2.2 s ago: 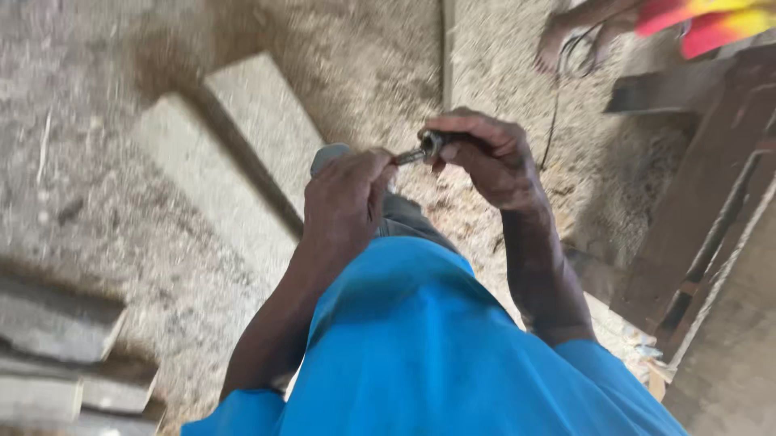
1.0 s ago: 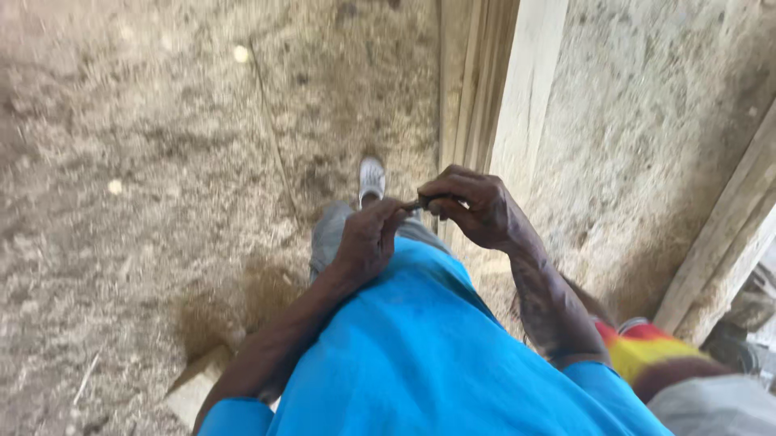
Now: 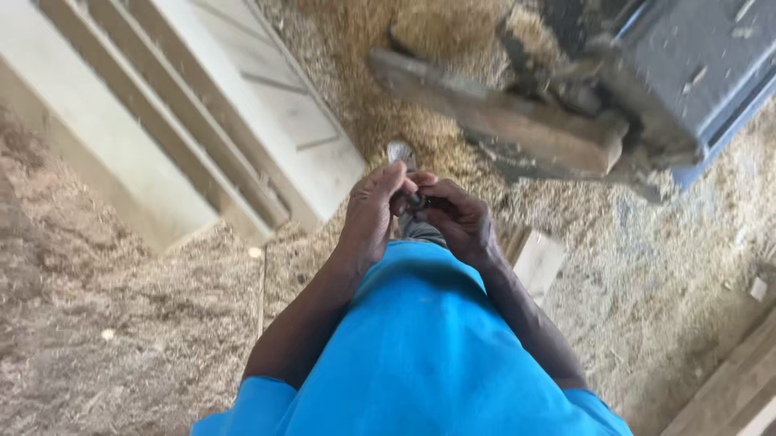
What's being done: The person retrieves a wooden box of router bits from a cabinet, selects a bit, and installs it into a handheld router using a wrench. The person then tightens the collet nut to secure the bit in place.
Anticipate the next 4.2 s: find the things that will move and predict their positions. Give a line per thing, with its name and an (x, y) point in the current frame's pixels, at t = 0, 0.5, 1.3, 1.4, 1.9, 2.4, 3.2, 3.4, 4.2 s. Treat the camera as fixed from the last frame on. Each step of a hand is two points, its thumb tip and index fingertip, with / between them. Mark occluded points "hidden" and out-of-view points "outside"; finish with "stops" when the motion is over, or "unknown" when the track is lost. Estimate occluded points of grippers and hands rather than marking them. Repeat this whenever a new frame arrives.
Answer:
router bit with metal collet: (413, 200) outside outside outside outside outside outside outside outside
left hand: (398, 167)/(416, 188) outside outside outside outside outside outside outside outside
right hand: (426, 218)/(423, 197) (419, 10)/outside outside outside outside outside outside outside outside

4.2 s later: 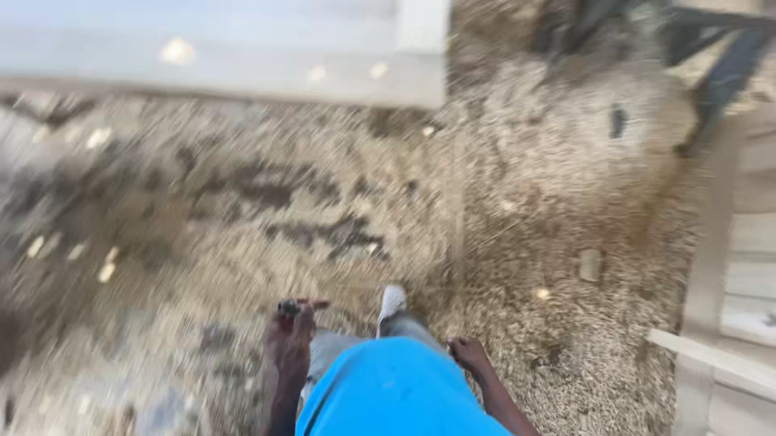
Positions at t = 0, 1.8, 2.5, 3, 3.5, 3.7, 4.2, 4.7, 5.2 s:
router bit with metal collet: (289, 310) outside outside outside outside outside outside outside outside
left hand: (307, 312)/(307, 307) outside outside outside outside outside outside outside outside
right hand: (445, 328)/(446, 340) outside outside outside outside outside outside outside outside

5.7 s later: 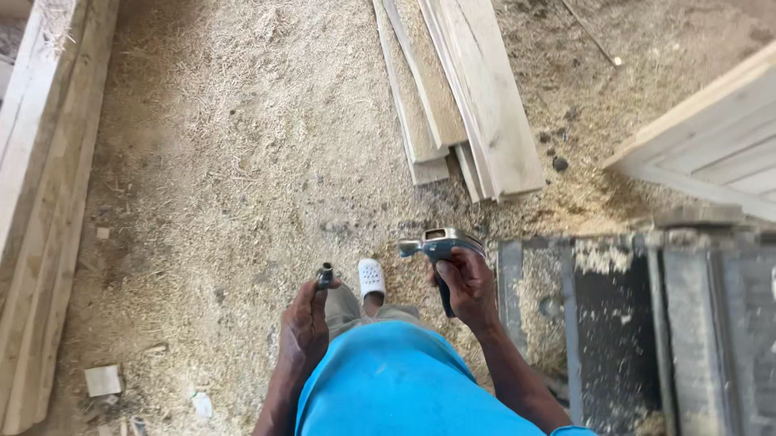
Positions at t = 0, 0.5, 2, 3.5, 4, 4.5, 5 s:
router bit with metal collet: (325, 276) (332, 13) outside outside outside outside outside
claw hammer: (443, 258) outside outside outside outside outside outside
left hand: (320, 287)/(332, 281) (317, 22)/(323, 12) outside outside outside outside outside
right hand: (440, 262)/(441, 244) outside outside outside outside outside outside

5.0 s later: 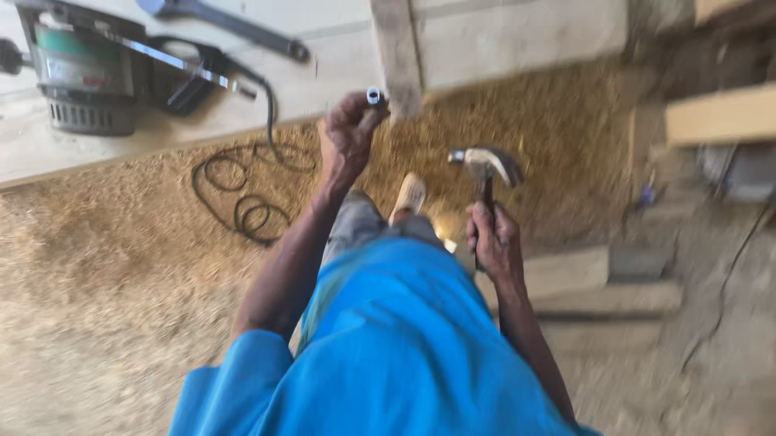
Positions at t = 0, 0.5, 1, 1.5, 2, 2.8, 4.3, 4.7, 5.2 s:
router bit with metal collet: (376, 98) (392, 9) (397, 22) (399, 28) (380, 13) (332, 57) (120, 99) (127, 90) (120, 77)
claw hammer: (484, 188) outside outside outside outside outside stops
left hand: (385, 110)/(382, 99) (401, 4)/outside (401, 27)/(396, 16) (402, 34)/(396, 24) (398, 11)/(389, 6) (353, 83)/(320, 57) (146, 103)/(113, 96) (155, 102)/(111, 91) (141, 90)/(90, 74)
right hand: (479, 204)/(468, 212) (500, 19)/(495, 41) outside outside outside (342, 42)/(340, 59) (117, 77)/(117, 84) (122, 75)/(130, 79) (130, 76)/(114, 63)

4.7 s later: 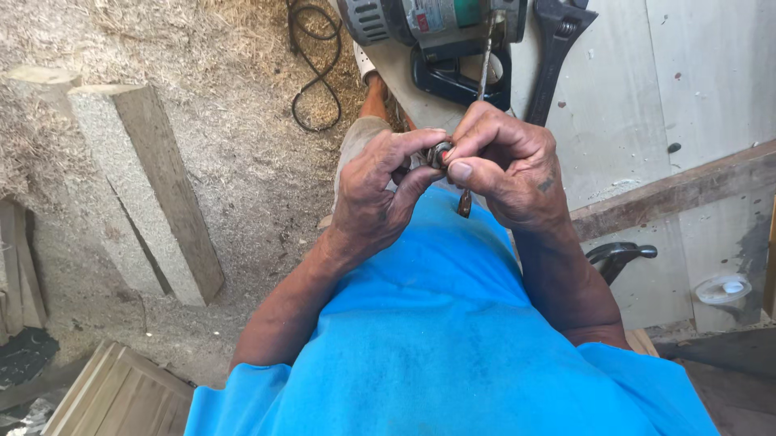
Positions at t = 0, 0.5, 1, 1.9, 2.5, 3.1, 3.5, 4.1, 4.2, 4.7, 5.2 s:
router bit with metal collet: (443, 155) (467, 138) outside outside outside hidden hidden hidden hidden hidden outside
green and grey handheld router: (434, 19) (434, 19) outside outside outside outside outside outside outside outside outside
left hand: (439, 172)/(435, 134) (447, 155)/(448, 115) outside outside outside outside outside outside outside outside outside
right hand: (459, 167)/(457, 164) (460, 154)/(470, 128) outside outside outside outside outside outside outside outside outside

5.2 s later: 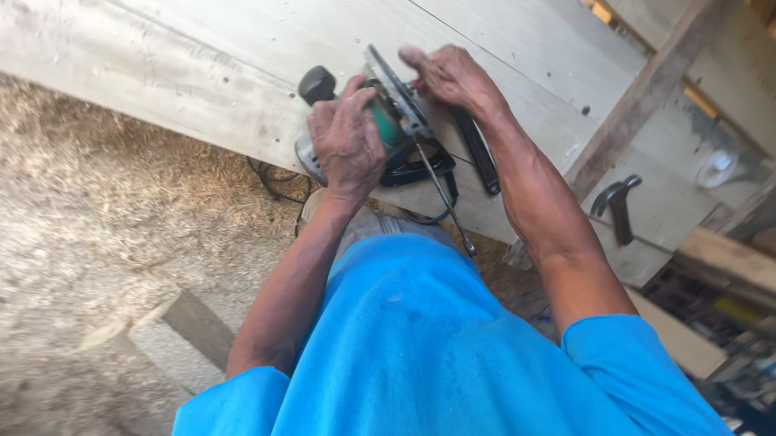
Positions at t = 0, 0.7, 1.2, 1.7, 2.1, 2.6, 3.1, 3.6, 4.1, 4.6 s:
router bit with metal collet: (413, 86) (398, 86) stops
green and grey handheld router: (370, 125) (362, 125) (360, 126) (351, 131) stops
black adjustable wrench: (478, 151) (478, 151) (478, 151) (452, 137) (462, 157) (441, 136) (459, 133) (425, 131) (418, 125) (423, 134)
long silver wrench: (441, 191) (441, 191) (441, 191) (441, 191) (441, 191) (421, 200) (420, 203) (418, 202) (421, 205) (422, 208)
left hand: (366, 116)/(372, 90) (351, 112)/(357, 94) (352, 116)/(355, 95) (456, 224)/(459, 198) (400, 191)/(394, 174) (426, 181)/(415, 181) (421, 180)/(416, 178) (416, 176)/(417, 182) (419, 182)/(419, 188) (420, 185)/(418, 190)
right hand: (404, 52)/(425, 90) (388, 81)/(391, 88) (414, 55)/(418, 79) (451, 174)/(468, 166) (455, 187)/(455, 191) (446, 161)/(440, 133) (452, 143)/(449, 153) (423, 122)/(415, 140) (416, 116)/(426, 156) (422, 128)/(429, 152)

